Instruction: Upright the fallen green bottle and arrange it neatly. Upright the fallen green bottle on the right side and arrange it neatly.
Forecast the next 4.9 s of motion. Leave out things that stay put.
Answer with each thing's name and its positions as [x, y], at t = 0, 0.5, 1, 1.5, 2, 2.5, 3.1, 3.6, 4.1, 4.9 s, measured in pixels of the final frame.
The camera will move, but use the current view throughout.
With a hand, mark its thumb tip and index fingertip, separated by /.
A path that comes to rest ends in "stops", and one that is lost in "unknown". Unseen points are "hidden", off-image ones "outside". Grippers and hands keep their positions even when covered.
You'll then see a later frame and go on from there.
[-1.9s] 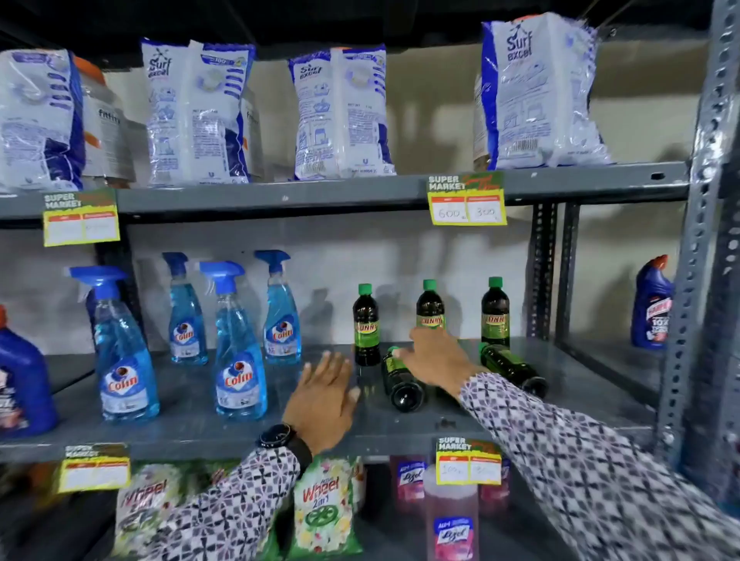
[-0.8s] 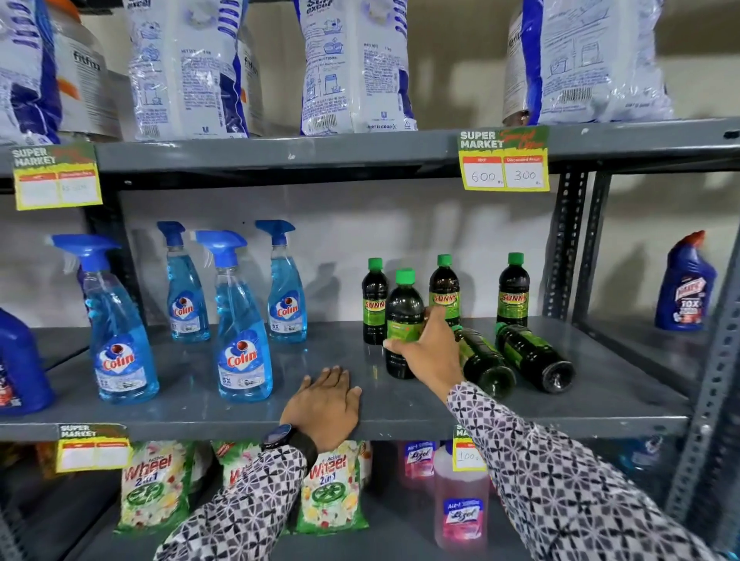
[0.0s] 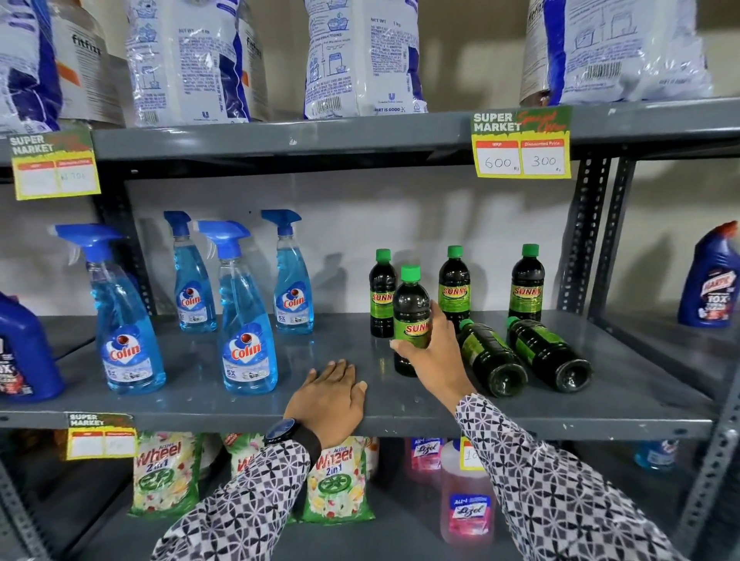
dark green Sunny bottle: [412, 324] [409, 323] [395, 351] stops
dark green Sunny bottle: [490, 357] [490, 357] [490, 357] [490, 357] [485, 362] [466, 308] [459, 327] [458, 326] [458, 326] [462, 351]
right hand: [391, 347]/[420, 304] [390, 351]/[417, 313] [382, 387]/[399, 345] [444, 336]/[455, 309] [457, 351]/[482, 352] [445, 325]/[467, 304] [453, 351]/[463, 308] [434, 352]/[465, 304] [435, 354]/[468, 324] [460, 364]/[487, 332]

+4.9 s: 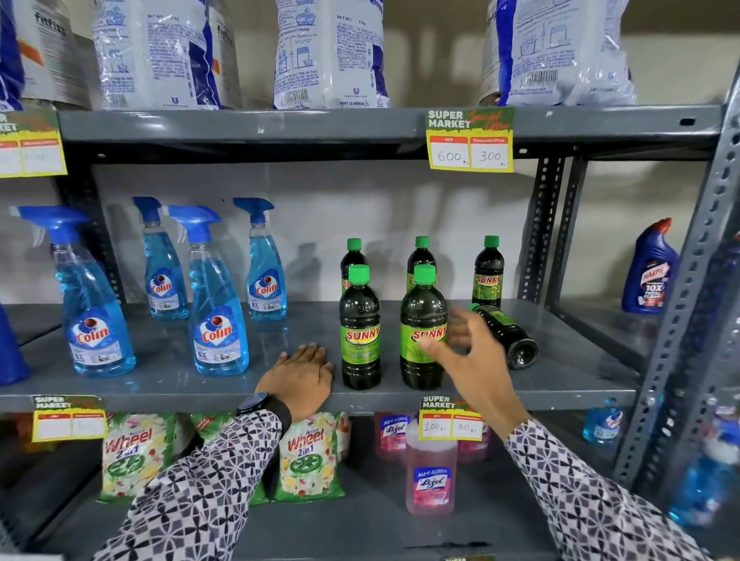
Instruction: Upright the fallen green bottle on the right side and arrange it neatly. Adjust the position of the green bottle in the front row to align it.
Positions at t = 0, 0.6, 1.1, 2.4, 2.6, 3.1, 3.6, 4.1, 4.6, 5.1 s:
dark green Sunny bottle: [360, 332] [360, 332] [360, 332] [360, 332] [360, 332] [360, 332] [360, 332] [361, 331] [339, 332] [337, 333]
dark green Sunny bottle: [503, 335] [488, 336] [482, 288] [484, 307] [483, 307] [487, 314] [501, 330] stops
left hand: [327, 364]/[322, 346] [326, 364]/[323, 347] [327, 363]/[324, 346] [327, 363]/[323, 345] [328, 364]/[323, 346] [326, 365]/[322, 347] [328, 363]/[325, 346] [349, 361]/[344, 323] [324, 368]/[320, 325] [319, 367]/[308, 332]
right hand: [419, 341]/[444, 313] [469, 333]/[494, 338] [461, 307]/[484, 296] [455, 330]/[492, 304] [466, 330]/[500, 306] [476, 340]/[489, 313] [495, 363]/[499, 325] [380, 388]/[386, 347] [345, 380]/[355, 350] [364, 387]/[369, 357]

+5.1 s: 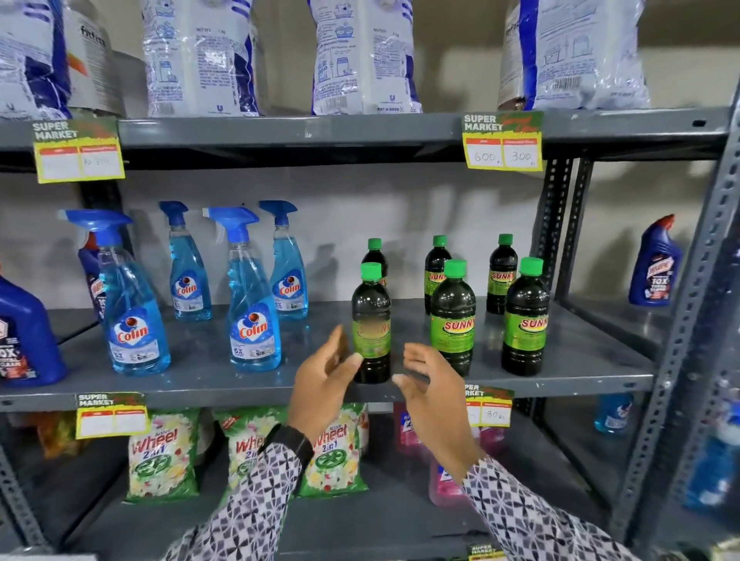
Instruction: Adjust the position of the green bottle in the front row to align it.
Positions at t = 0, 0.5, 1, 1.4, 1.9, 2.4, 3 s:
dark green Sunny bottle: [452, 324] [454, 323] [475, 324] stops
dark green Sunny bottle: [526, 322] [526, 322] [526, 322] [526, 322] [546, 314] [569, 319] [573, 320]
left hand: [358, 358]/[343, 326] [450, 346]/[442, 313] [474, 353]/[454, 319] [487, 350]/[481, 336] [543, 340]/[527, 319] [566, 354]/[547, 323] [571, 348]/[553, 316]
right hand: [400, 376]/[404, 348] [467, 361]/[470, 329] [487, 367]/[497, 323] [548, 359]/[556, 331] [552, 345]/[555, 311] [577, 359]/[580, 318] [578, 357]/[586, 313]

